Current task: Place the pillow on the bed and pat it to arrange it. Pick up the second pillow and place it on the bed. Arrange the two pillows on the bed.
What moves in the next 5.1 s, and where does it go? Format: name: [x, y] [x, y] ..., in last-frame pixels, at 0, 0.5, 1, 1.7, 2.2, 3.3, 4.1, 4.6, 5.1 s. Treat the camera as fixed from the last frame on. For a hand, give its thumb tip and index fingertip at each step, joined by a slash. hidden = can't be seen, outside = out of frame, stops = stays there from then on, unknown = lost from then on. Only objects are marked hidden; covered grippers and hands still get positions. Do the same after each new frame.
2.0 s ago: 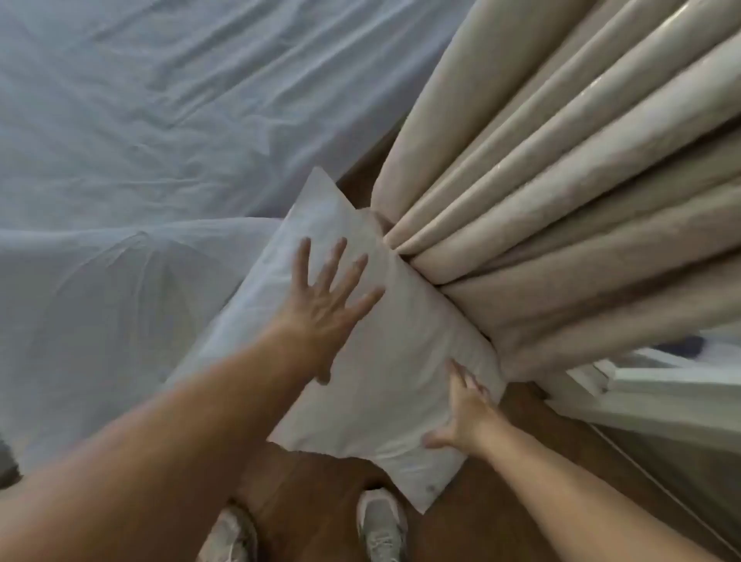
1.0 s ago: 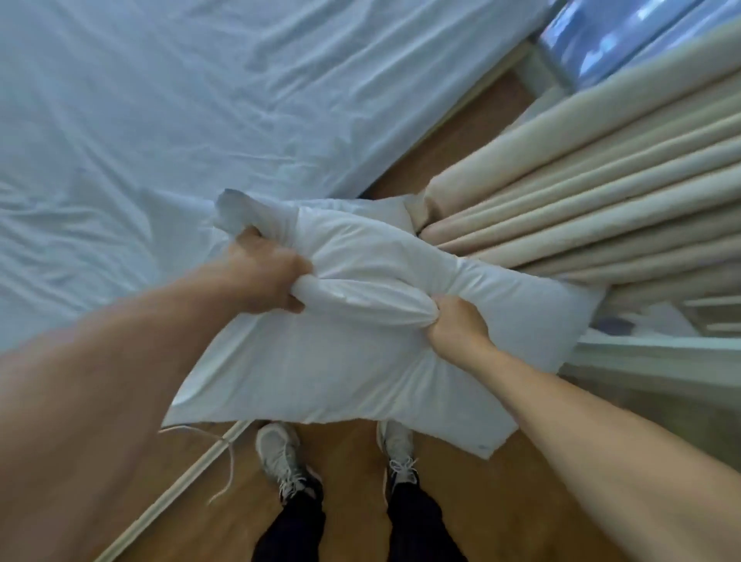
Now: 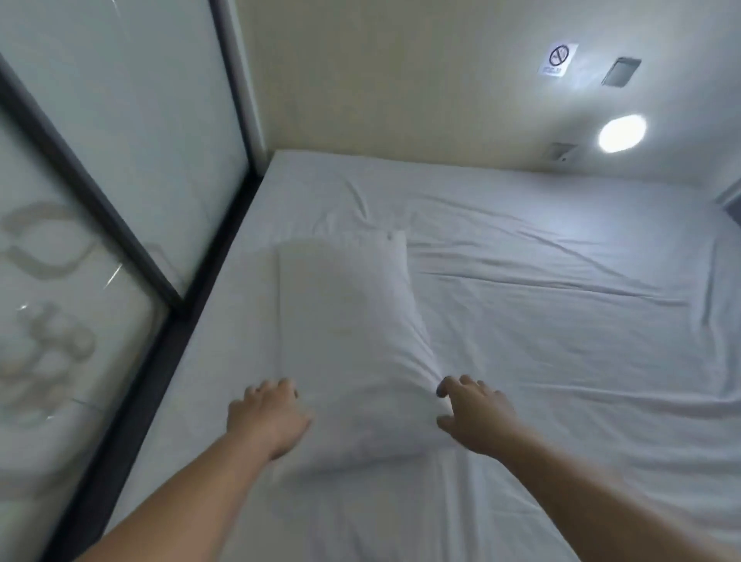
white pillow with gold logo: [353, 348] [344, 339] [349, 351] [335, 247] stops
white pillow with gold lettering: [439, 536] [439, 536] [439, 536] [439, 536] outside [367, 301] [356, 339] [347, 322] [345, 321]
left hand: [308, 410]/[293, 394] [332, 364]/[301, 340] [343, 383]/[329, 352] outside outside [260, 365]/[254, 337] [330, 306]/[312, 287] [328, 292]/[316, 282] [315, 288]/[307, 278]
right hand: [439, 415]/[438, 388] [381, 363]/[416, 340] [361, 376]/[393, 357] outside outside [341, 348]/[334, 328] [341, 305]/[369, 297] [363, 261]/[380, 277] [341, 280]/[354, 265]

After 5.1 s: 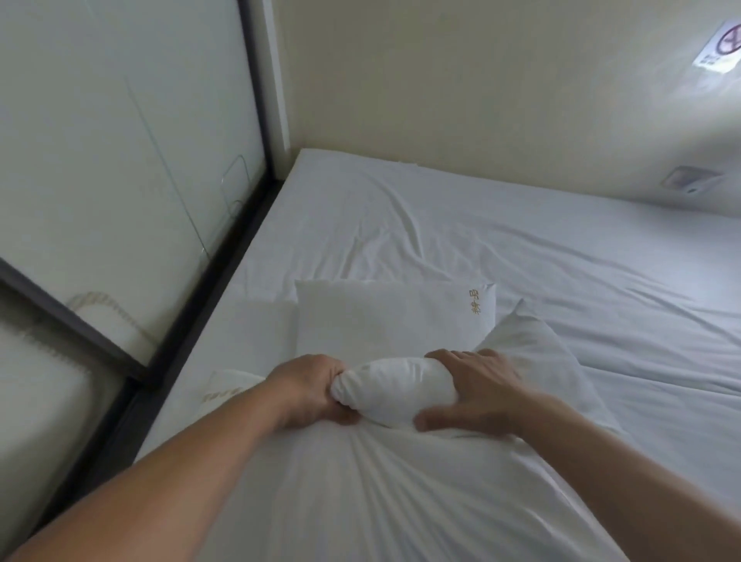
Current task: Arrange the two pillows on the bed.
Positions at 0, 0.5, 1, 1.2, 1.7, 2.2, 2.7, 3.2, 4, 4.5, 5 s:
white pillow with gold logo: [394, 322] [394, 322] [394, 322] [390, 430] [641, 486] [607, 391] stops
white pillow with gold lettering: [399, 458] [372, 264] [366, 246] [366, 246] [366, 246] [366, 246] [376, 239] [377, 229] [356, 233] [355, 233] [347, 240]
left hand: [359, 422]/[347, 402] [378, 201]/[371, 155] [358, 342]/[333, 308] [386, 362]/[364, 327] [543, 397]/[519, 337] [382, 277]/[368, 249] [362, 250]/[338, 239] [359, 237]/[345, 247] [332, 225]/[293, 225] [361, 179]/[358, 162] [329, 250]/[318, 235]
right hand: [414, 417]/[427, 367] [441, 191]/[462, 214] [457, 375]/[487, 384] [452, 407]/[482, 410] [717, 440]/outside [441, 279]/[472, 275] [389, 230]/[429, 225] [396, 223]/[414, 233] [374, 215]/[415, 216] [362, 192]/[372, 180] [347, 266]/[356, 251]

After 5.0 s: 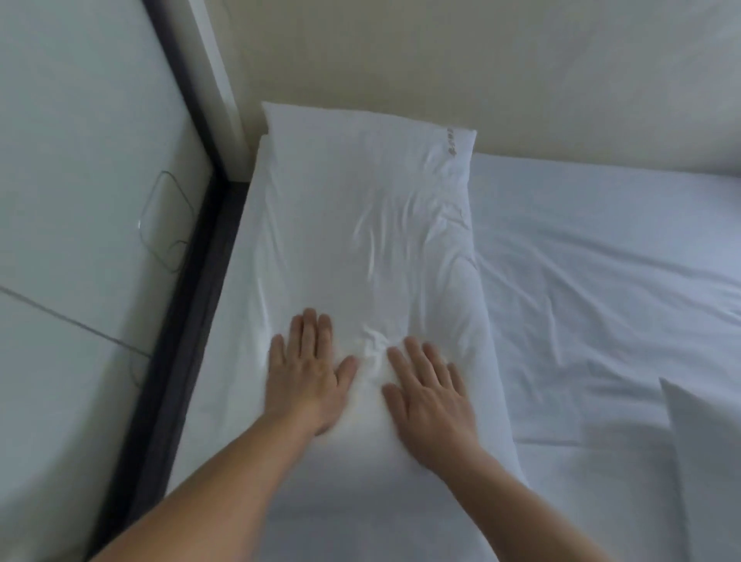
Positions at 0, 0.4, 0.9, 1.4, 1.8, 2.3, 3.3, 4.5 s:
white pillow with gold logo: [709, 475] [709, 475] [709, 475] outside outside outside outside outside
left hand: [350, 354]/[323, 316] [321, 416]/[298, 393] outside outside unknown
right hand: [389, 387]/[394, 345] [435, 433]/[444, 402] outside outside unknown

